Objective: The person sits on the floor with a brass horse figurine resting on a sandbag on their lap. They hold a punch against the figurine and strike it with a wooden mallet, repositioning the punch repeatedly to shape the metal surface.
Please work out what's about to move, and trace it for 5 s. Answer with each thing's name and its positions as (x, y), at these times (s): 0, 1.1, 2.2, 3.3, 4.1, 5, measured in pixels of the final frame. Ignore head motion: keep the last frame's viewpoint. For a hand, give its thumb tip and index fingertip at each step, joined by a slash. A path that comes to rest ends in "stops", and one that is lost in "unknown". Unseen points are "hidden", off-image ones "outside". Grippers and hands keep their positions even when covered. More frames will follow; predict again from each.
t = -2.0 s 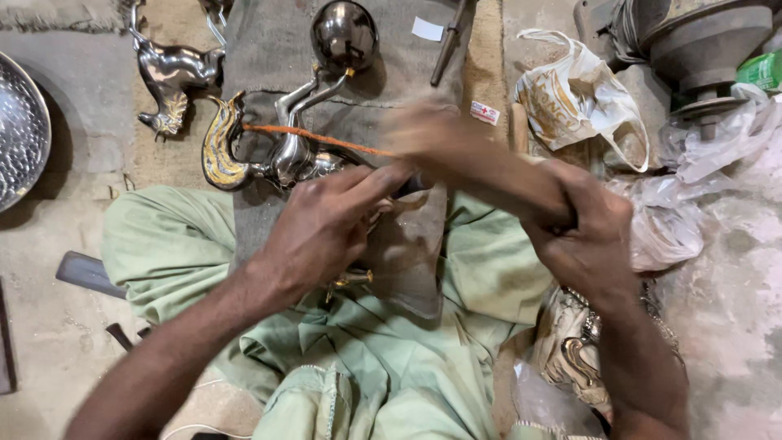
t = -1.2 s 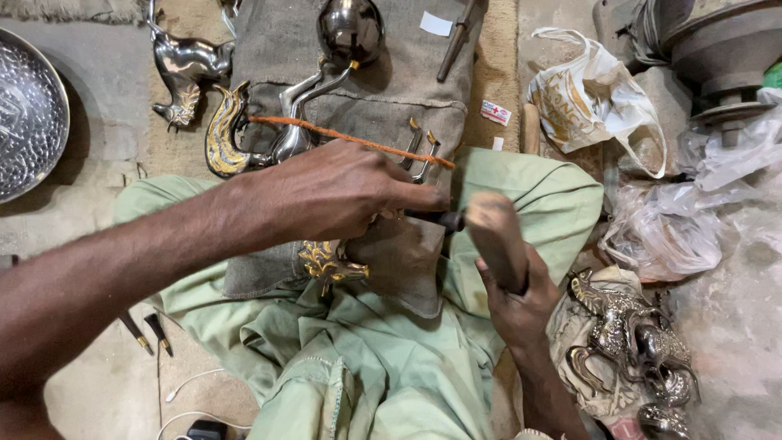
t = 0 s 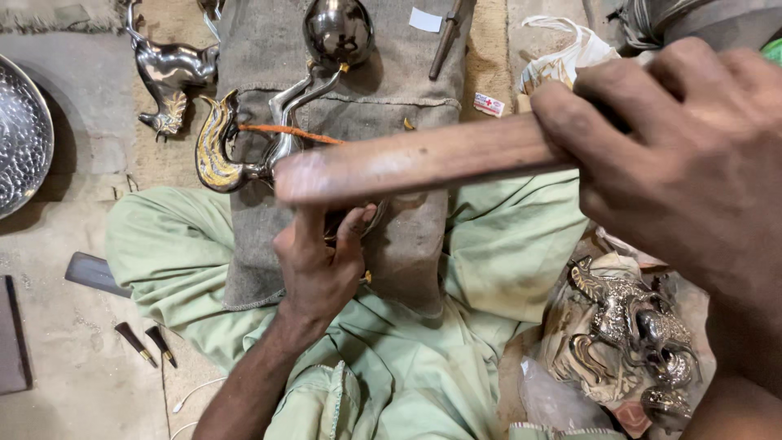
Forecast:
wooden bar mallet: (477, 152) (522, 198) (477, 280) (555, 327) (526, 271) (585, 199)
dark metal punch: hidden (412, 179) (426, 242) (433, 237) (437, 222) (417, 187)
left hand: (359, 209)/(343, 193) (379, 214)/(418, 154) (382, 212)/(447, 232) (390, 226)/(457, 230) (388, 215)/(460, 213) (376, 206)/(434, 168)
right hand: (588, 144)/(557, 95) (514, 242)/(541, 212) (453, 316)/(480, 296) (469, 318)/(498, 305) (490, 297)/(511, 288) (538, 241)/(571, 202)

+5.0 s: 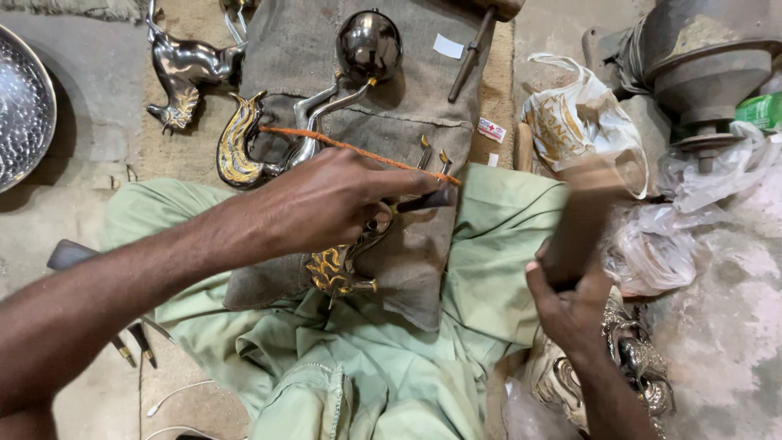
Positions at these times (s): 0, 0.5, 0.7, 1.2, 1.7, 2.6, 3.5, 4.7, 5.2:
wooden bar mallet: (578, 226) (594, 129) (551, 101) (483, 101) (508, 111) (470, 126) (532, 263) (498, 307) (485, 296)
dark metal punch: (424, 202) (401, 177) (381, 173) (354, 172) (337, 192) (290, 178) (424, 228) (423, 252) (424, 247)
left hand: (382, 217)/(443, 185) (366, 207)/(403, 159) (356, 204)/(381, 149) (355, 209)/(348, 146) (352, 222)/(325, 179) (323, 207)/(287, 157) (388, 242)/(447, 216) (391, 253)/(436, 245) (384, 251)/(445, 241)
right hand: (531, 263)/(565, 228) (555, 217)/(566, 163) (560, 193)/(559, 138) (557, 148)/(539, 98) (552, 119)/(529, 75) (518, 183)/(537, 135) (471, 296)/(502, 277) (459, 333)/(486, 322) (454, 330)/(489, 314)

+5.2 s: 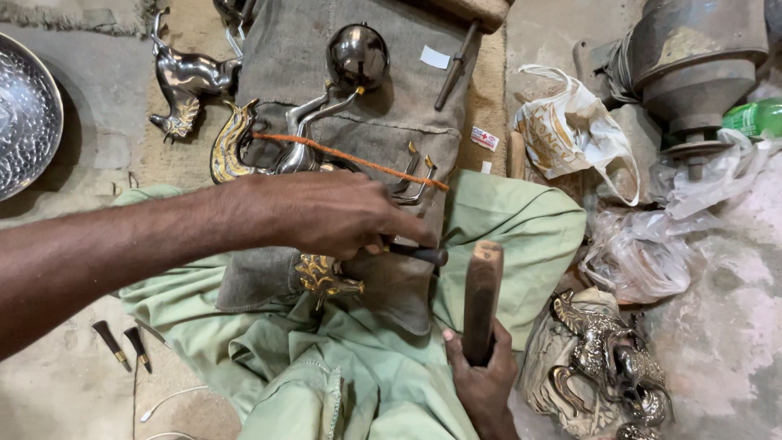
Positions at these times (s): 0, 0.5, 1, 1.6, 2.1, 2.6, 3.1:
wooden bar mallet: (481, 303) (488, 281) (474, 138) (501, 139) (594, 191) (571, 117) (463, 99)
dark metal punch: (415, 252) (415, 244) (358, 196) (371, 180) (415, 212) (389, 186) (336, 173)
left hand: (376, 255)/(436, 246) (376, 258)/(425, 236) (353, 231)/(353, 178) (363, 207)/(382, 162) (373, 218)/(436, 190) (351, 214)/(394, 169) (347, 202)/(322, 157)
right hand: (450, 337)/(485, 321) (472, 314)/(503, 295) (532, 218)/(520, 165) (525, 189)/(545, 135) (542, 199)/(574, 173) (545, 179)/(554, 140) (517, 98)/(487, 59)

